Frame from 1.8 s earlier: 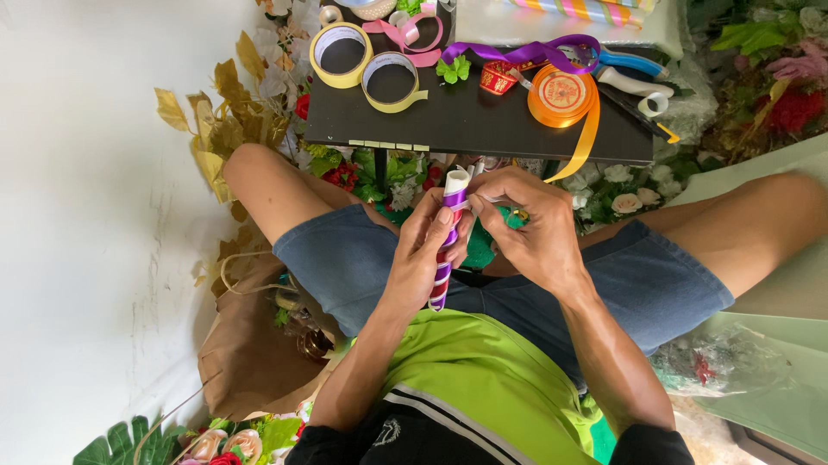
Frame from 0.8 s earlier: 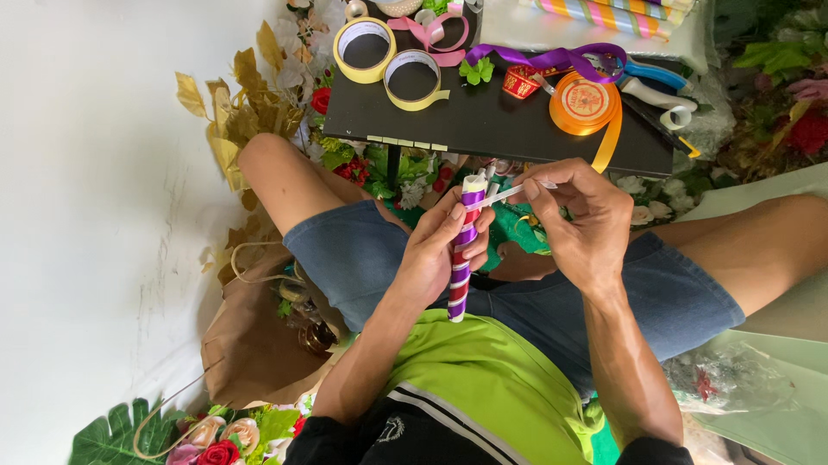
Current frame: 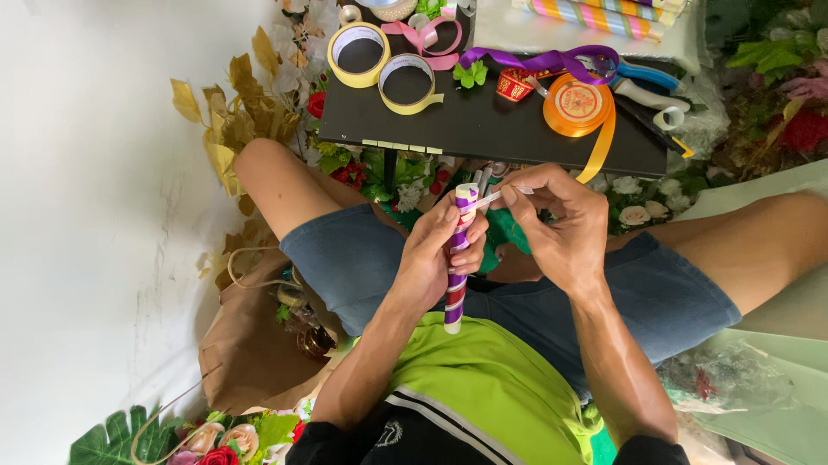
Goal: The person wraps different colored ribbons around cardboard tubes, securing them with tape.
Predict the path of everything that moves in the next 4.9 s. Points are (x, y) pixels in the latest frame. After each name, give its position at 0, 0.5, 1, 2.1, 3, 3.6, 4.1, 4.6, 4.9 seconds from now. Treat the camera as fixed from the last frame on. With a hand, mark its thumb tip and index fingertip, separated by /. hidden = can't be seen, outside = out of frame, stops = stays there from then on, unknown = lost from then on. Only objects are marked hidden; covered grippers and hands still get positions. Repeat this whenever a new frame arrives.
purple and red ribbon-wrapped tube: (458, 258) (457, 261) (457, 263) (454, 237) (400, 253) (398, 251) (424, 255) stops
thin white ribbon strip: (489, 199) (486, 199) (484, 198) (462, 208) hidden hidden hidden hidden hidden
small piece of masking tape: (433, 150) (433, 150) (433, 150) (433, 150) (433, 150) (430, 148) (433, 210) (433, 215) (434, 217)
left hand: (454, 211)/(481, 201) (456, 211)/(484, 207) (457, 212)/(476, 208) (454, 215)/(469, 211) (402, 204)/(419, 202) (398, 203)/(415, 198) (424, 212)/(438, 204) (432, 215)/(441, 207) (434, 216)/(444, 208)
right hand: (509, 189)/(503, 189) (497, 190)/(489, 188) (488, 195)/(484, 196) (468, 212)/(461, 196) (442, 160)/(439, 162) (434, 144)/(432, 151) (447, 211)/(446, 214) stops

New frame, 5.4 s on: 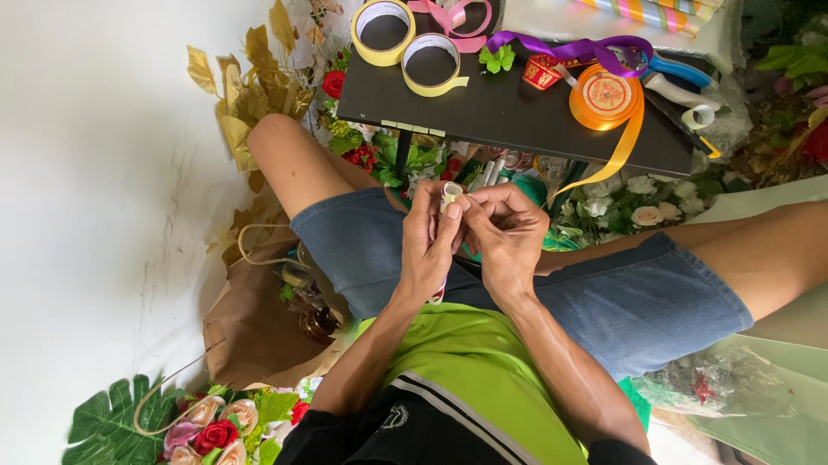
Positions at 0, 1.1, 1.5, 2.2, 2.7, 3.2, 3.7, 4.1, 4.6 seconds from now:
purple and red ribbon-wrapped tube: (446, 243) (444, 254) (443, 215) (400, 228) (392, 254) (410, 263) (415, 261) (434, 240) (446, 231)
curled cream ribbon piece: hidden hidden hidden hidden hidden hidden (547, 3) (501, 117) (493, 159)
left hand: (456, 205)/(463, 196) (453, 193)/(471, 197) (414, 158)/(432, 148) (351, 162)/(369, 154) (377, 184)/(372, 162) (414, 196)/(413, 204) (427, 201)/(433, 191) (454, 179)/(457, 153) (470, 159)/(477, 148)
right hand: (462, 199)/(466, 198) (475, 183)/(466, 183) (469, 195)/(446, 215) (429, 226)/(429, 226) (491, 183)/(482, 174) outside (544, 6)/(549, 12) (508, 140)/(517, 141) (493, 164)/(495, 137)

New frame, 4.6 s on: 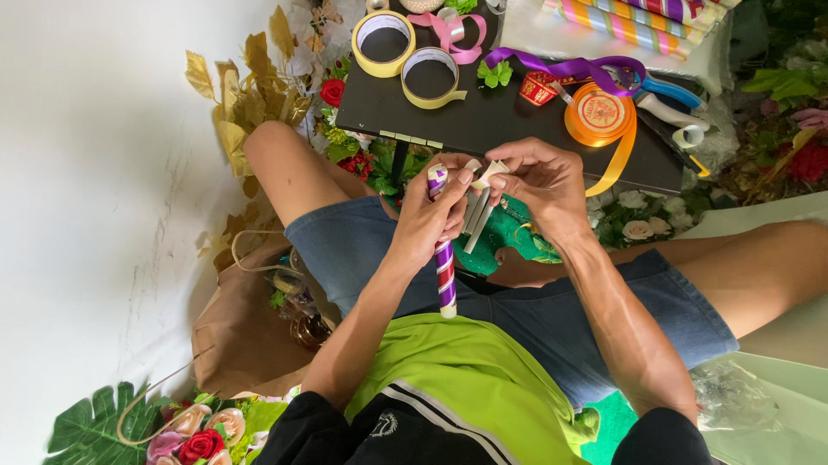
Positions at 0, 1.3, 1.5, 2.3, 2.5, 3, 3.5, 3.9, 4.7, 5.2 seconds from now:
purple and red ribbon-wrapped tube: (442, 244) (415, 256) (427, 263) (459, 276) (461, 275) (458, 272) (455, 271) (458, 275) (460, 279) (447, 273)
curled cream ribbon piece: (490, 174) (469, 66) stops
curled cream ribbon piece: hidden hidden hidden (496, 210) (489, 220) (483, 223) (474, 219) (478, 226) (482, 230) (463, 221)
left hand: (468, 173)/(474, 163) (435, 193)/(441, 185) (450, 207)/(461, 197) (478, 236)/(486, 208) (481, 237)/(485, 208) (469, 227)/(485, 223) (456, 220)/(477, 228) (460, 220)/(481, 229) (485, 233)/(486, 238) (465, 228)/(473, 229)
right hand: (491, 179)/(493, 153) outside outside (503, 197)/(490, 186) (498, 207)/(483, 204) (499, 213)/(481, 212) (502, 221)/(474, 194) (484, 239)/(465, 214) (482, 242)/(466, 222) (476, 235)/(460, 204)

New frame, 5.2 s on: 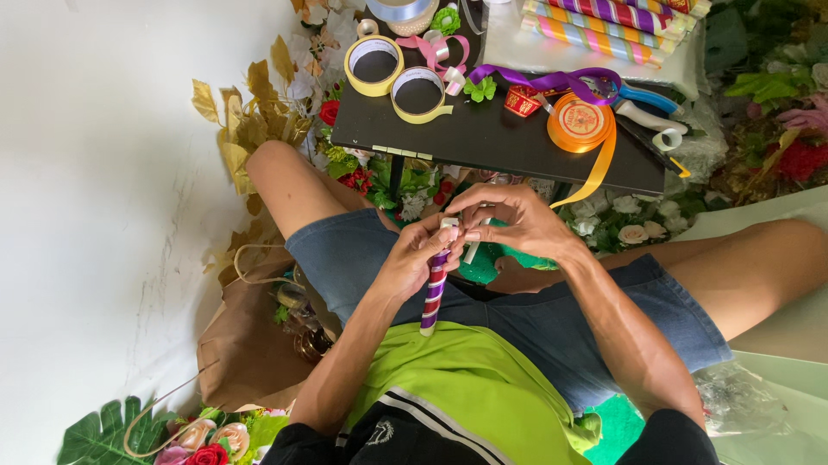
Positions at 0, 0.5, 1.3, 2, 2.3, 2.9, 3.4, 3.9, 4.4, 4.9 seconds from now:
purple and red ribbon-wrapped tube: (437, 276) (437, 277) (415, 275) (420, 279) (421, 287) (428, 312) (424, 316) (423, 320) (424, 327) (415, 320)
curled cream ribbon piece: (450, 225) (447, 228) (409, 220) (404, 211) (409, 217) (431, 235) (431, 234) (434, 233) (439, 233) (442, 239)
small piece of masking tape: (424, 156) (424, 156) (424, 156) (423, 155) (426, 176) (434, 241) (435, 247) (435, 245) (441, 248) (441, 251)
left hand: (453, 232)/(461, 234) (451, 234)/(459, 235) (415, 224)/(424, 219) (402, 212)/(420, 208) (408, 219)/(425, 215) (432, 238)/(450, 236) (433, 237)/(448, 238) (437, 235)/(452, 239) (440, 231)/(456, 241) (435, 236)/(453, 243)
right hand: (462, 237)/(444, 208) (450, 235)/(446, 218) (447, 174)/(448, 156) (429, 150)/(429, 157) (443, 163)/(436, 163) (475, 260)/(439, 249) (476, 250)/(448, 247) (464, 250)/(438, 249) (471, 255)/(447, 246) (479, 229)/(460, 228)

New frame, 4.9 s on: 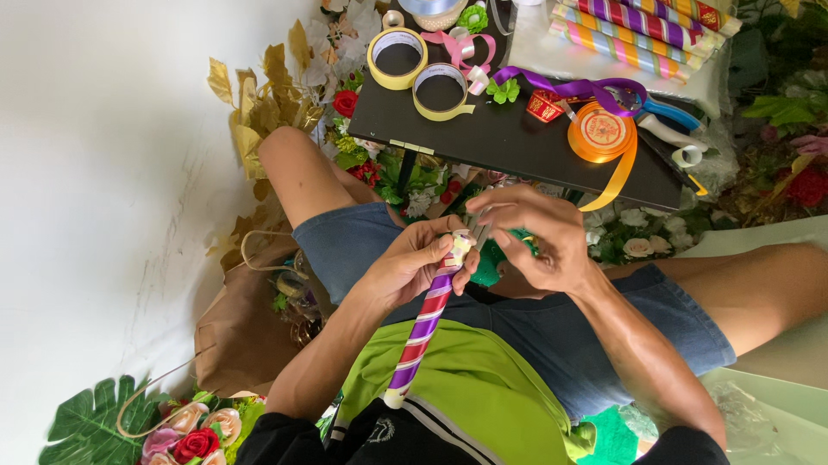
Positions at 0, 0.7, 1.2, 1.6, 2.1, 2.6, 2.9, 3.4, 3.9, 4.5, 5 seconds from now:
purple and red ribbon-wrapped tube: (428, 319) (423, 303) (400, 230) (414, 261) (402, 264) (403, 266) (403, 265) (406, 267) (404, 258) (430, 268) (435, 267)
curled cream ribbon piece: (462, 240) (452, 241) (347, 225) (402, 311) (393, 322) (390, 324) (390, 322) (393, 324) (393, 313) (414, 315) (416, 316)
curled cream ribbon piece: (463, 45) (463, 45) (463, 45) (463, 45) (463, 45) (463, 45) (467, 33) (472, 10) (479, 69) (450, 218) (452, 219)
left hand: (455, 237)/(472, 245) (454, 238)/(466, 234) (294, 229)/(337, 198) (432, 238)/(435, 203) (411, 218)/(431, 209) (418, 223)/(437, 216) (416, 221)/(435, 214) (423, 224)/(441, 219) (416, 213)/(436, 207) (454, 238)/(447, 202) (446, 228)/(464, 217)
right hand: (503, 233)/(483, 230) (460, 239)/(459, 236) (455, 232)/(446, 230) (409, 233)/(409, 225) (468, 52)/(479, 19) (474, 35)/(463, 14) (493, 49)/(470, 20) (473, 15)/(473, 10) (490, 75)/(490, 71) (455, 223)/(462, 216) (451, 226)/(468, 217)

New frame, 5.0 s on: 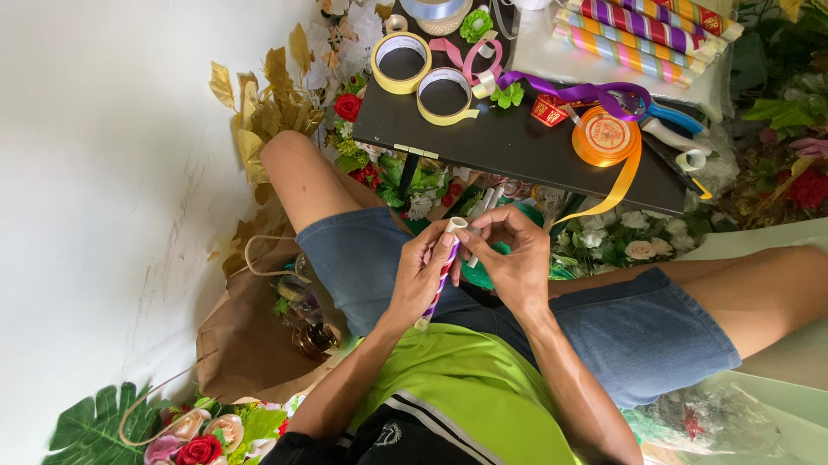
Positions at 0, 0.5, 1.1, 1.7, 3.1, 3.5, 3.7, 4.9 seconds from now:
purple and red ribbon-wrapped tube: (440, 274) (437, 278) (444, 286) (448, 288) (435, 290) (412, 279) (412, 282) (402, 262)
curled cream ribbon piece: (422, 324) (424, 332) (431, 338) (432, 340) (423, 341) (412, 344) (409, 348) (407, 318)
curled cream ribbon piece: (457, 226) (450, 226) (458, 238) (463, 242) (450, 242) (414, 216) (415, 218) (398, 208)
small piece of masking tape: (431, 156) (431, 156) (431, 156) (431, 156) (431, 156) (429, 155) (429, 155) (424, 205)
left hand: (450, 235)/(468, 224) (444, 232)/(465, 229) (434, 227)/(475, 239) (448, 241)/(477, 248) (453, 244)/(464, 247) (413, 215)/(428, 220) (415, 215)/(431, 221) (401, 208)/(418, 210)
right hand: (456, 233)/(473, 225) (473, 235)/(466, 217) (464, 241)/(458, 228) (468, 243)/(463, 236) (457, 238)/(448, 234) (439, 157)/(432, 160) (439, 154)/(432, 160) (431, 205)/(424, 199)

